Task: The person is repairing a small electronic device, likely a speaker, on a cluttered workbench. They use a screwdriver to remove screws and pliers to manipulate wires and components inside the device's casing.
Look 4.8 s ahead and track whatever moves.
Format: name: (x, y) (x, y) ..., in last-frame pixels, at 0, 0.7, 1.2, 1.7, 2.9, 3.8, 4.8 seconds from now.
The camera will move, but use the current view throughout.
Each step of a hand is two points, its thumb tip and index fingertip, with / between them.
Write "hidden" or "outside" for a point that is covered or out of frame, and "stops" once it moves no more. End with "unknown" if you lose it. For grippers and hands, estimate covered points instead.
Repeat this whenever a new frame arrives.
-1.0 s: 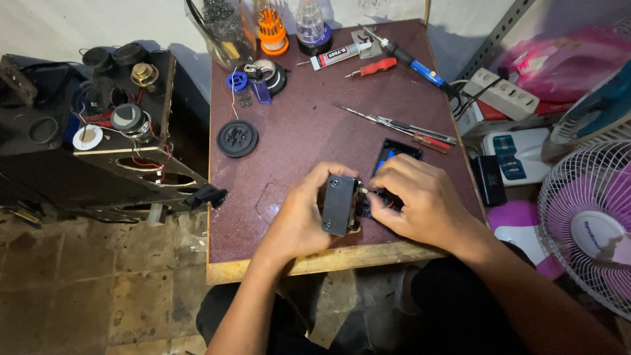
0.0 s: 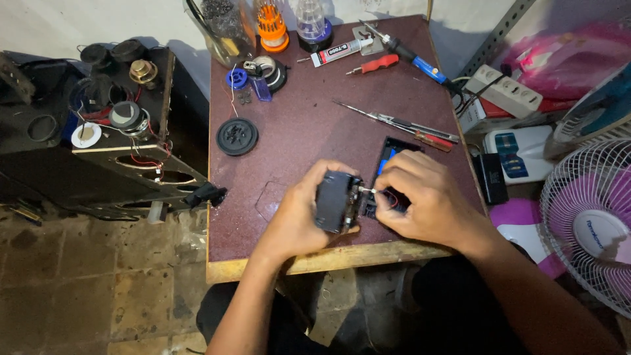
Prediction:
black speaker casing with white light panel: (336, 202) (337, 185) (337, 178) (334, 173) (345, 177) (345, 177) (339, 170)
red and black battery wire with white connector: (373, 191) (371, 196) (363, 193) (357, 194) (364, 198) (367, 196) (385, 188)
left hand: (351, 226)/(355, 169) (345, 227)/(350, 182) (349, 233)/(353, 180) (349, 234)/(347, 202) (353, 237)/(363, 186) (354, 234)/(362, 184) (359, 226)/(351, 186)
right hand: (379, 187)/(383, 191) (368, 201)/(377, 192) (357, 196)/(370, 186) (360, 193)/(364, 193) (366, 195)/(362, 194) (366, 194)/(367, 195) (385, 180)/(389, 185)

